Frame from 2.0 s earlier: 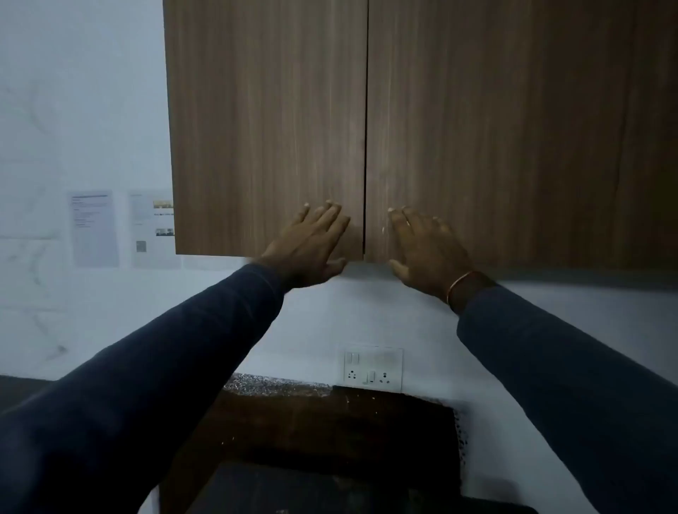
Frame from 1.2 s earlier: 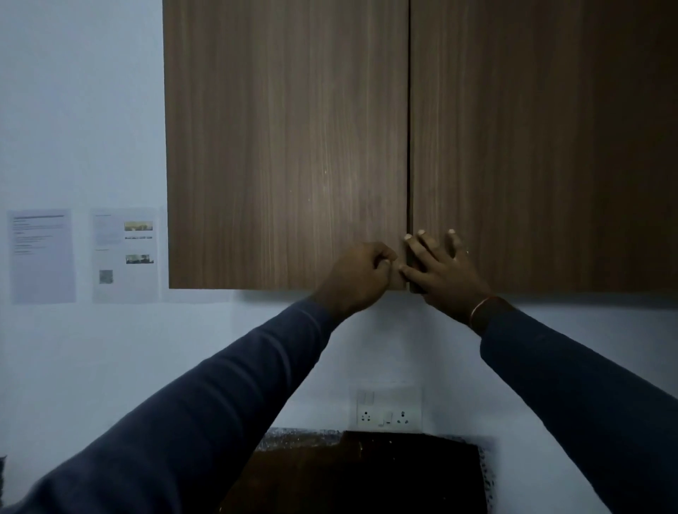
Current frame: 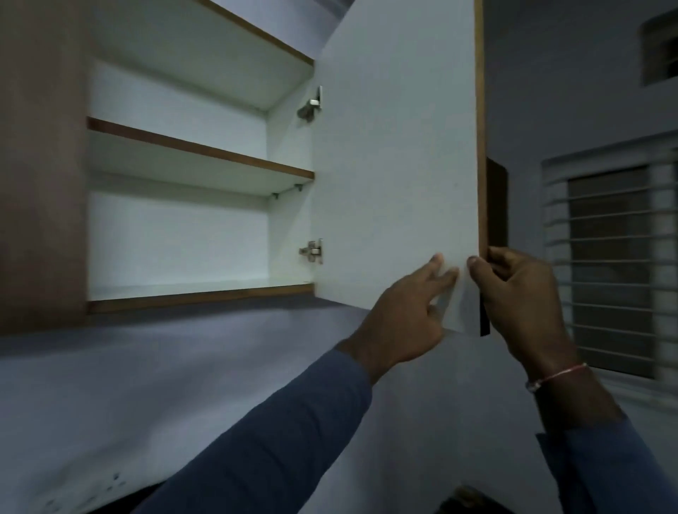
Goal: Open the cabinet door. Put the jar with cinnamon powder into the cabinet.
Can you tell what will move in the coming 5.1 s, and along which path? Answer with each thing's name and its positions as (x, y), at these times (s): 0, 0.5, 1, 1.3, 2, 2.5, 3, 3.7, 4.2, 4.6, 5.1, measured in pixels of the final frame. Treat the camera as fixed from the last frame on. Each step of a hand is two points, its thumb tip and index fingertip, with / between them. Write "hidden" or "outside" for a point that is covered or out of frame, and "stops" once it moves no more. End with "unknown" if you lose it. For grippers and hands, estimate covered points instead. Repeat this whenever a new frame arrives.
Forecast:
wooden cabinet door with white inner face: (397, 159) (415, 173) (346, 203) hidden hidden hidden hidden hidden hidden hidden hidden
wooden cabinet door with white inner face: (42, 164) (42, 164) (42, 164) outside outside hidden hidden hidden hidden hidden hidden
left hand: (430, 308)/(450, 264) (455, 309)/(462, 274) (120, 309)/(111, 276) outside outside unknown
right hand: (469, 258)/(467, 248) (494, 281)/(500, 262) (152, 291)/(146, 296) (50, 266)/(68, 244) outside unknown

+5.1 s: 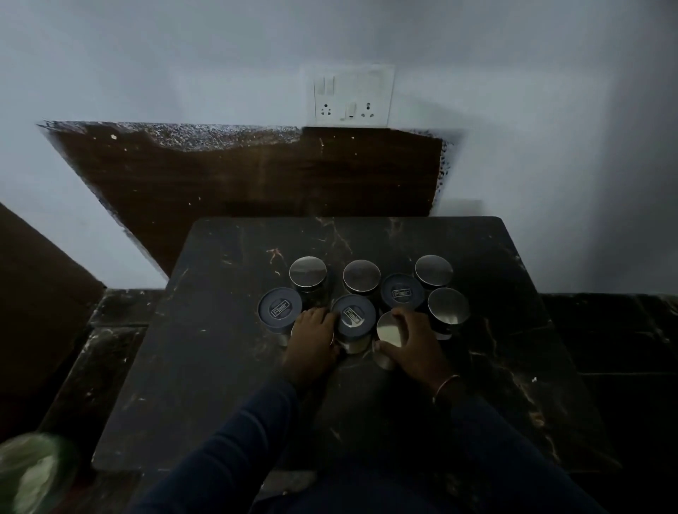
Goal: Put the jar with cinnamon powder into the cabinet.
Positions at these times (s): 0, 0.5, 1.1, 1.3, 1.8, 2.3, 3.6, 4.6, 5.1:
silver-lidded glass jar of cinnamon powder: (391, 338) (396, 332) (384, 298) (379, 270) (378, 201) outside outside outside outside
left hand: (340, 340)/(337, 314) (365, 311)/(373, 315) (377, 319)/(365, 294) (374, 297)/(356, 265) (367, 232)/(333, 189) (288, 1)/outside outside outside outside
right hand: (376, 346)/(390, 313) (404, 301)/(398, 291) (384, 284)/(381, 283) (381, 262)/(375, 258) (386, 174)/(364, 177) outside outside outside outside

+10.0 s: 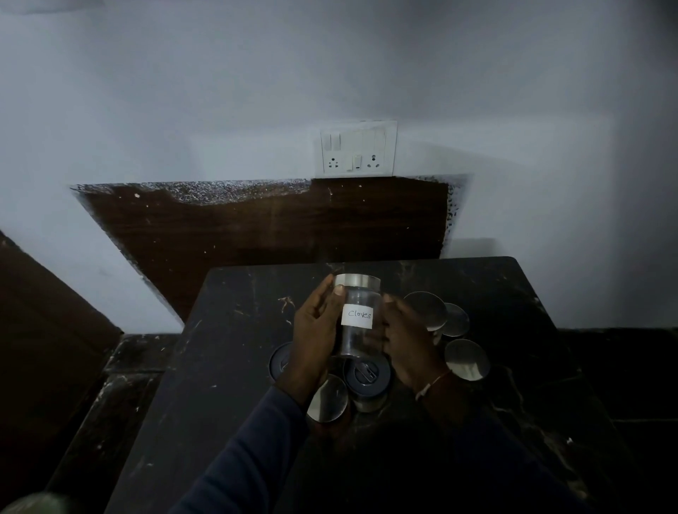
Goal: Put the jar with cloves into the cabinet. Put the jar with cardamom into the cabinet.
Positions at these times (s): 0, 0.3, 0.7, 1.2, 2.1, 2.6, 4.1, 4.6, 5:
silver-lidded glass jar of cloves: (358, 316) (337, 290) (238, 77) outside outside outside hidden hidden hidden
silver-lidded glass jar of light brown spice (cardamom): (426, 316) (426, 316) hidden hidden hidden hidden (409, 310) (395, 301) (374, 310)
left hand: (342, 291)/(338, 276) (310, 263)/(313, 246) (263, 121)/outside outside outside outside (387, 316)/(396, 311) (377, 306)/(371, 297) (391, 328)/(356, 289)
right hand: (385, 296)/(369, 296) (361, 263)/(344, 268) outside outside outside outside (422, 293)/(436, 268) (421, 279)/(386, 279) (400, 286)/(387, 279)

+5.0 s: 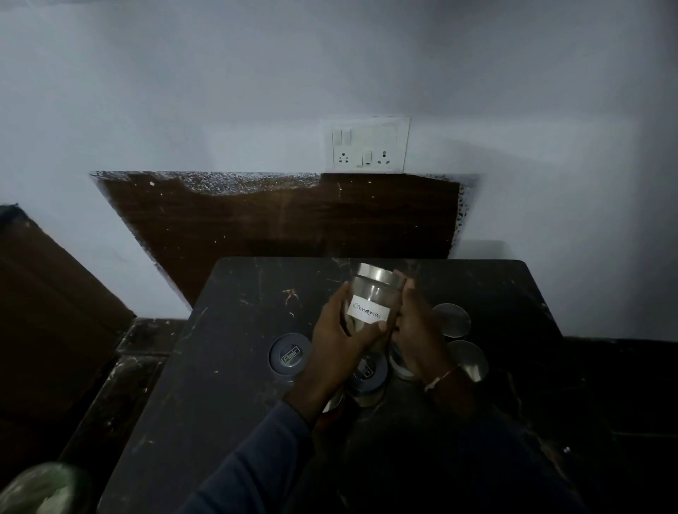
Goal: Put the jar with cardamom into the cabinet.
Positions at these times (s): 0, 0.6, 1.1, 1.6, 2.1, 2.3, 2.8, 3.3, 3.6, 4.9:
silver-lidded glass jar of light brown spice (cardamom): (372, 305) (376, 305) (348, 276) outside outside outside outside outside outside outside
left hand: (387, 324)/(355, 284) (369, 325)/(349, 281) (341, 313)/(321, 258) outside outside outside outside outside outside unknown
right hand: (400, 283)/(388, 276) (411, 268)/(367, 279) (370, 235)/(341, 247) outside outside outside outside outside outside unknown

